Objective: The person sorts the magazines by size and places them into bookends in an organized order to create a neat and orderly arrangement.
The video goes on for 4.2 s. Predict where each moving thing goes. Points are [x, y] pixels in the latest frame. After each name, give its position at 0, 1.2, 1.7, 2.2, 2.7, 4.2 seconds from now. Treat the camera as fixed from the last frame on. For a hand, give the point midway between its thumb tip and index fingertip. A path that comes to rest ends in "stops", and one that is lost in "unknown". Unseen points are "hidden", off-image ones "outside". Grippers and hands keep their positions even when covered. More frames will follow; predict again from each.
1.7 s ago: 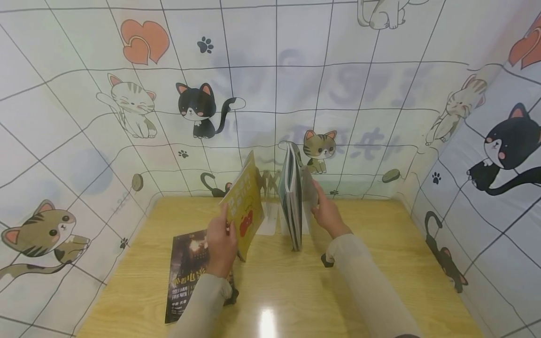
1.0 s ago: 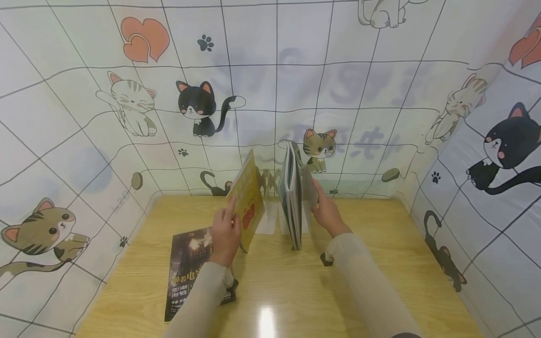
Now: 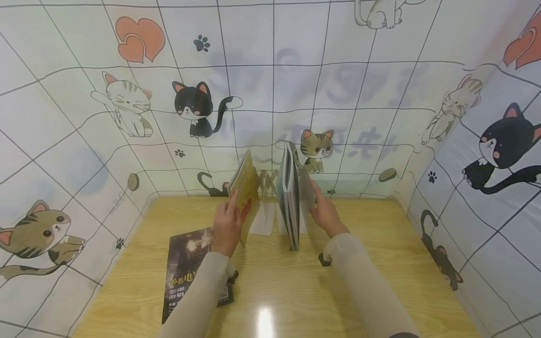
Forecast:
left hand: [239, 199] [238, 206] [239, 211] [233, 217] [226, 221] [204, 232]

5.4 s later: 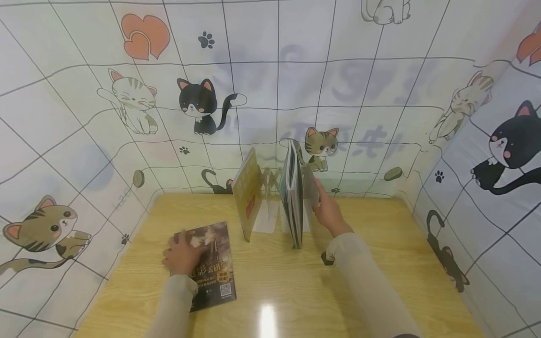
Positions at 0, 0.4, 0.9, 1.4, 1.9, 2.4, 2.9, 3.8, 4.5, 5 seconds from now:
dark purple magazine: [205, 265] [205, 266] [206, 267] [207, 268] [207, 268] [207, 268] [208, 270] [209, 268] [205, 256] [205, 250]
left hand: [198, 238] [191, 241] [187, 244] [185, 244] [187, 243] [183, 242] [187, 244] [188, 240] [180, 232] [180, 227]

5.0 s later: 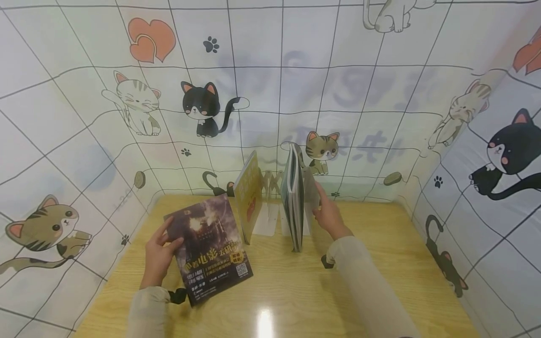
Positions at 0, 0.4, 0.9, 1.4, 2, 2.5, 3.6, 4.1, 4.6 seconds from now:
dark purple magazine: [209, 250] [208, 246] [208, 246] [209, 246] [213, 243] [219, 241] [238, 230] [236, 223] [237, 219]
left hand: [180, 228] [181, 226] [179, 226] [181, 226] [187, 224] [192, 225] [218, 224] [220, 221] [222, 215]

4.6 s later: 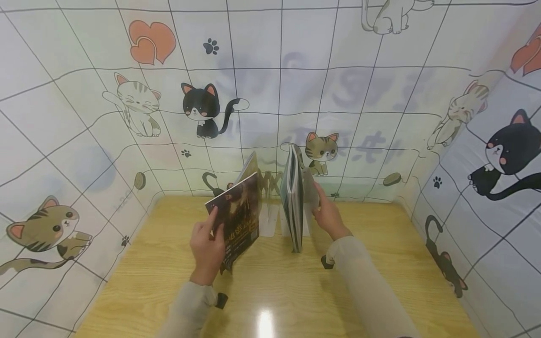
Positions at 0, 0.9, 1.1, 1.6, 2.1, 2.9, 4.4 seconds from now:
dark purple magazine: [237, 220] [239, 216] [241, 216] [246, 213] [247, 209] [249, 200] [251, 197]
left hand: [222, 216] [226, 215] [229, 217] [231, 217] [235, 214] [240, 203] [245, 209]

